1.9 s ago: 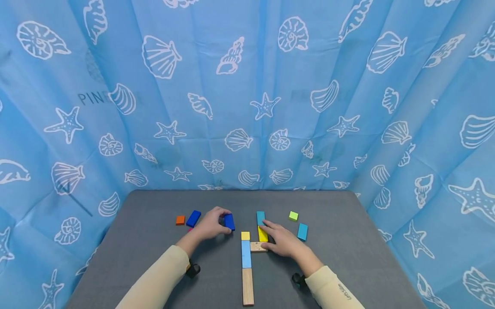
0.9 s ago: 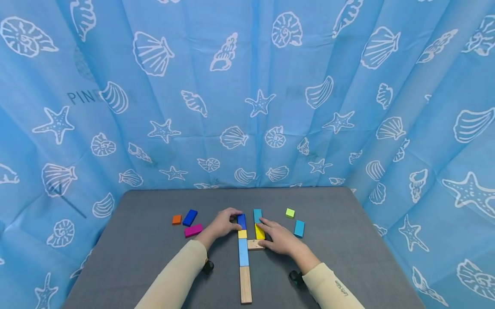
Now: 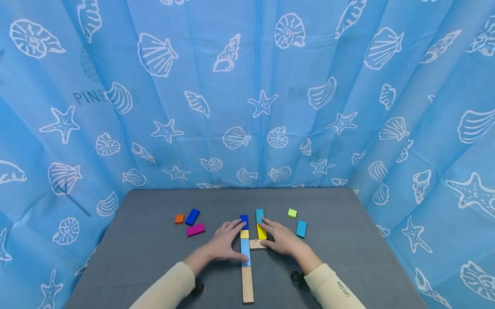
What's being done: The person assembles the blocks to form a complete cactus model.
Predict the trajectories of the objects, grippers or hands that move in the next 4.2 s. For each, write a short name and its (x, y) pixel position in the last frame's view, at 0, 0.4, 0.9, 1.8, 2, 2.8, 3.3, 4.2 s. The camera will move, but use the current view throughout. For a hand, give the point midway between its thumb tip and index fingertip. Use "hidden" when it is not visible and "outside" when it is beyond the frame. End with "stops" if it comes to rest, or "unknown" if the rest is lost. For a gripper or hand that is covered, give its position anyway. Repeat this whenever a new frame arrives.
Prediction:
teal rectangular block: (302, 228) (302, 228) (302, 228) (301, 229) (299, 228) (287, 216) (277, 211) (261, 204)
left hand: (253, 240) (255, 253) stops
right hand: (264, 234) (264, 233) (272, 226) (301, 227) (302, 227) (290, 216) (280, 210) (263, 204)

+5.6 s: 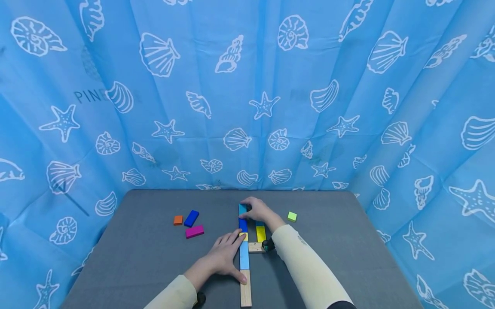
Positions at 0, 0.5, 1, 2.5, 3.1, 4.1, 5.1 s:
small lime green block: (292, 216) (292, 216) (292, 216) (292, 215) (289, 212) (270, 199) (246, 199)
right hand: (245, 208) (251, 201) (264, 204) (293, 215) (292, 211) (272, 200) (249, 198)

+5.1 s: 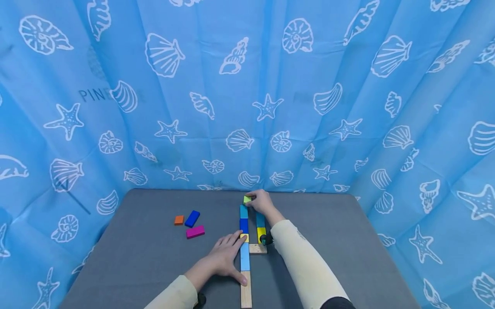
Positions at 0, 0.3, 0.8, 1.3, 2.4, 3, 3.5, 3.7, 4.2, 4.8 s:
magenta rectangular block: (195, 232) (195, 232) (195, 232) (195, 232) (195, 232) (195, 232) (195, 232) (195, 232) (197, 232) (206, 232)
right hand: (250, 199) (247, 200) (249, 198) (252, 195) (263, 235) unknown

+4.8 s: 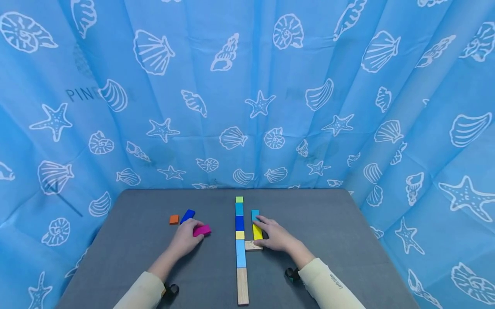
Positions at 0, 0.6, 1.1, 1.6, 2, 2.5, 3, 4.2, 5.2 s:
magenta rectangular block: (202, 230) (221, 227) (227, 230) stops
dark blue rectangular block: (188, 216) (188, 216) (188, 216) (188, 216) (188, 216) (188, 217) (188, 218) (190, 218) (212, 214)
left hand: (209, 230) (227, 228) (234, 230) (235, 232) (231, 227) (208, 219) (191, 217) (195, 217) (217, 214)

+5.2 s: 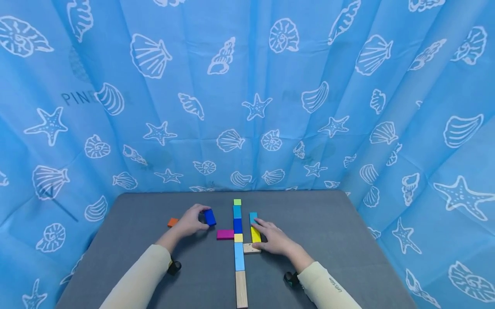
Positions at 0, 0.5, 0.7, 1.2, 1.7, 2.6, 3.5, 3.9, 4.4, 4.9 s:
dark blue rectangular block: (210, 217) (219, 220) stops
small orange block: (172, 222) (172, 222) (172, 222) (172, 222) (172, 222) (172, 222) (182, 217) (191, 213) (207, 209) (216, 209)
left hand: (214, 217) (224, 219) (223, 220) (222, 221) (207, 220) (177, 223) (187, 219) (197, 213) (213, 209) (222, 210)

